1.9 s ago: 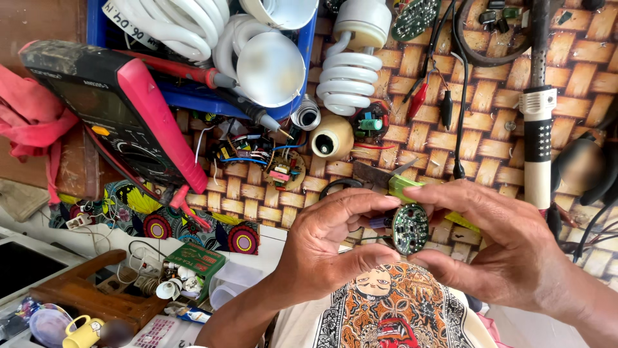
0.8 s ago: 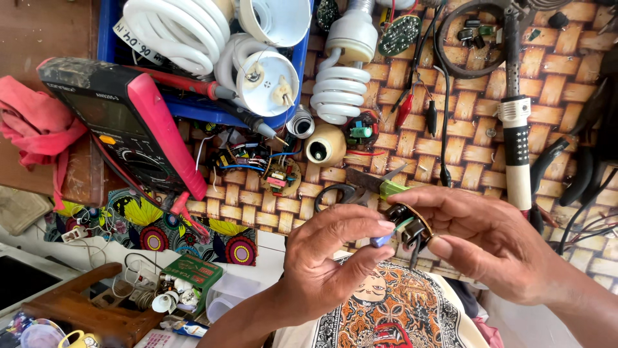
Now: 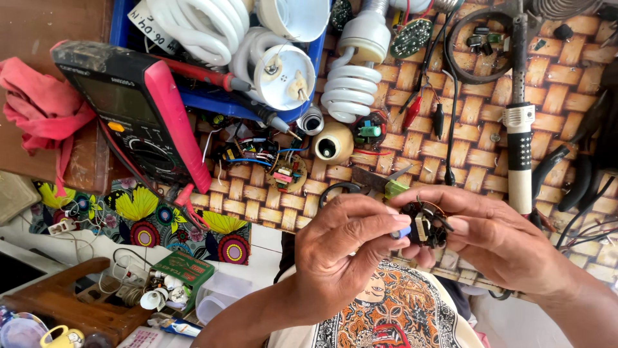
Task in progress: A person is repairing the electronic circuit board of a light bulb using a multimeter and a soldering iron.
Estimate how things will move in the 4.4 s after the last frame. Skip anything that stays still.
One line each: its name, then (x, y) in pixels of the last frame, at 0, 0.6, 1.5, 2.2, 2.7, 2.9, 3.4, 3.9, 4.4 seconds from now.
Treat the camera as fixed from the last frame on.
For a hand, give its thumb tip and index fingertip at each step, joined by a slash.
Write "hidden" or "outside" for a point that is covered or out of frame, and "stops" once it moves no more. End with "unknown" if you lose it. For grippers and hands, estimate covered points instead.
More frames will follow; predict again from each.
round green circuit board: (424, 224) (425, 215) (436, 211) (436, 207) (432, 212) (432, 212) (430, 217) stops
left hand: (399, 238)/(400, 218) (400, 231)/(396, 209) (416, 245)/(401, 208) (420, 238)/(411, 223) (423, 243)/(409, 227) (422, 241)/(409, 230) (420, 247)/(406, 236) (417, 242)/(405, 224) (403, 238)/(397, 216)
right hand: (453, 225)/(399, 201) (456, 221)/(412, 184) (467, 225)/(411, 182) (461, 225)/(415, 179) (459, 224)/(410, 189) (459, 225)/(410, 188) (453, 236)/(410, 190) (449, 238)/(411, 189) (444, 241)/(408, 197)

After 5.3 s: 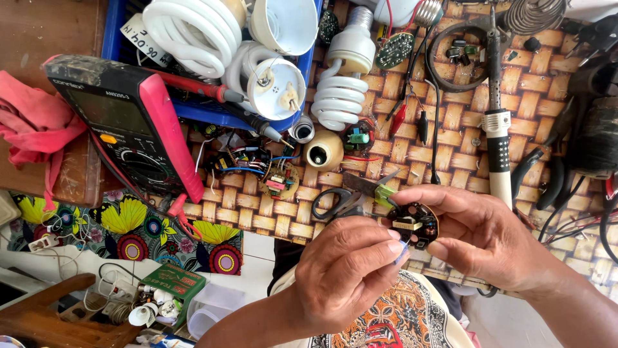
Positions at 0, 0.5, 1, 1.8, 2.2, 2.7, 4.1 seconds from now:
round green circuit board: (413, 224) (402, 220) (400, 222) (384, 186) (366, 183) (307, 181) (298, 184)
soldering iron with white and black handle: (496, 123) (496, 123) (496, 123) (504, 119) (493, 137) (474, 196) (426, 206)
left hand: (407, 256)/(398, 246) (381, 239)/(374, 220) (383, 233)/(372, 215) (371, 201)/(370, 172) (346, 193)/(351, 161) (283, 197)/(291, 161) (283, 202)/(280, 164)
right hand: (429, 246)/(400, 198) (419, 233)/(403, 197) (419, 239)/(407, 203) (480, 151)/(512, 139) (495, 158)/(512, 143) (478, 221)/(486, 181) (426, 228)/(445, 194)

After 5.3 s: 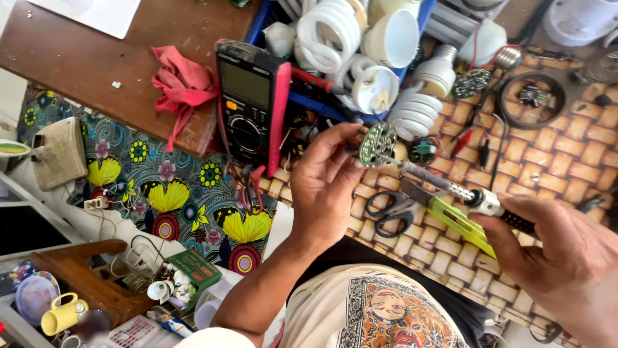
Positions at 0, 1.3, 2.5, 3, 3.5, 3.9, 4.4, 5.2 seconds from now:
round green circuit board: (378, 144) (385, 166) (373, 180) (373, 178) (373, 181) (372, 189) (374, 190) (369, 185)
soldering iron with white and black handle: (486, 202) (501, 221) (491, 230) (488, 232) (490, 234) (486, 240) (483, 239) (474, 236)
left hand: (361, 161)/(357, 133) (373, 183)/(358, 155) (361, 188)/(343, 171) (362, 191)/(343, 167) (365, 197)/(344, 177) (361, 199)/(344, 180) (364, 198)/(349, 180) (365, 202)/(343, 176)
right hand: (479, 221)/(510, 206) (491, 244)/(524, 213) (481, 246)/(508, 222) (479, 248)/(502, 224) (480, 250)/(507, 226) (473, 254)/(500, 228) (474, 251)/(501, 228) (464, 252)/(494, 230)

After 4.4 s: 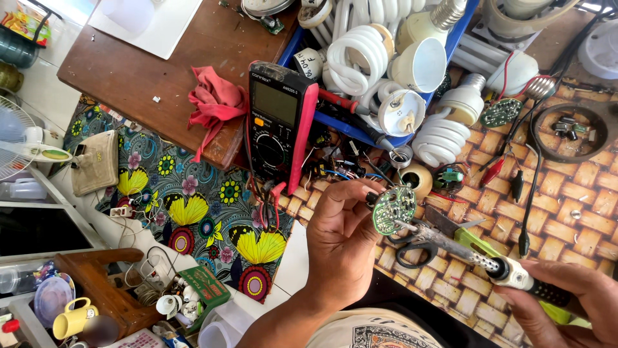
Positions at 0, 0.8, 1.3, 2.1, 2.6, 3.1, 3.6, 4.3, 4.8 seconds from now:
round green circuit board: (394, 210) (390, 206) (383, 211) (375, 215) (368, 217) (373, 222) (371, 223) (369, 223) (366, 223)
soldering iron with white and black handle: (514, 275) (502, 271) (495, 273) (494, 275) (493, 279) (492, 281) (493, 281) (488, 276) (488, 277)
left hand: (383, 218)/(368, 199) (384, 223)/(363, 195) (376, 231)/(359, 199) (360, 237)/(358, 189) (363, 240)/(356, 198) (366, 249)/(362, 201) (366, 250)/(360, 203) (364, 248)/(359, 203) (358, 250)/(354, 204)
right hand: (503, 288)/(534, 264) (491, 288)/(525, 266) (485, 293)/(514, 268) (483, 293)/(508, 270) (482, 296)/(509, 269) (486, 297)/(505, 273) (478, 301)/(500, 268) (478, 290)/(506, 267) (476, 293)/(506, 268)

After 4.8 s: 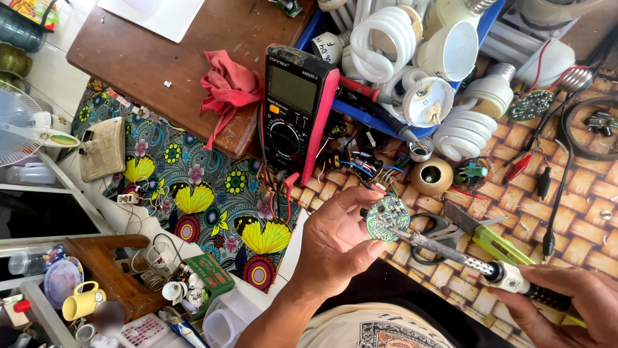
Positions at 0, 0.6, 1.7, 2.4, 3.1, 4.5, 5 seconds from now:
round green circuit board: (387, 218) (373, 219) (382, 221) (382, 220) (379, 219) stops
left hand: (379, 246)/(375, 198) (375, 244)/(364, 194) (383, 241)/(367, 208) (388, 245)/(366, 205) (383, 243)/(363, 205) (381, 242)/(357, 200) (385, 245)/(362, 208)

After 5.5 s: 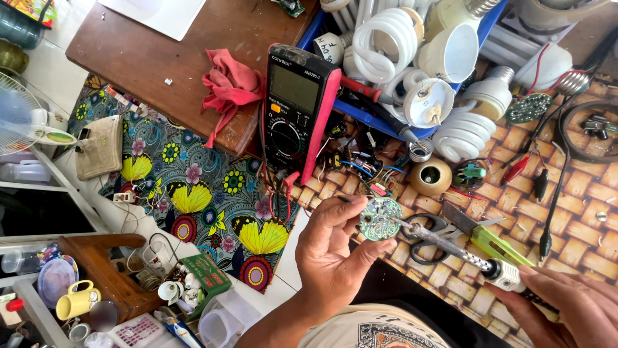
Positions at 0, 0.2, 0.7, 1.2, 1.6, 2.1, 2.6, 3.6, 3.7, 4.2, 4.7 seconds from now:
round green circuit board: (380, 218) (379, 217) (379, 216) (373, 216) (366, 218) (367, 222) (372, 223) (373, 231) (373, 231) (369, 233) (364, 234)
soldering iron with white and black handle: (505, 275) (506, 273) (510, 273) (512, 274) (516, 274) (511, 275) (507, 275) (505, 275) (505, 275) (505, 278) (518, 285)
left hand: (390, 244)/(362, 207) (390, 244)/(361, 205) (389, 242)/(361, 201) (384, 242)/(355, 203) (375, 241)/(347, 207) (377, 243)/(349, 204) (381, 241)/(361, 209) (377, 247)/(362, 221) (376, 248)/(362, 222) (376, 253)/(359, 221) (374, 256)/(353, 219)
right hand: (491, 293)/(525, 270) (494, 290)/(526, 269) (499, 288)/(533, 262) (502, 291)/(533, 261) (507, 294)/(539, 266) (507, 300)/(536, 266) (500, 290)/(533, 265) (496, 294)/(525, 268) (499, 291)/(526, 265) (500, 300)/(526, 270) (505, 310)/(533, 272)

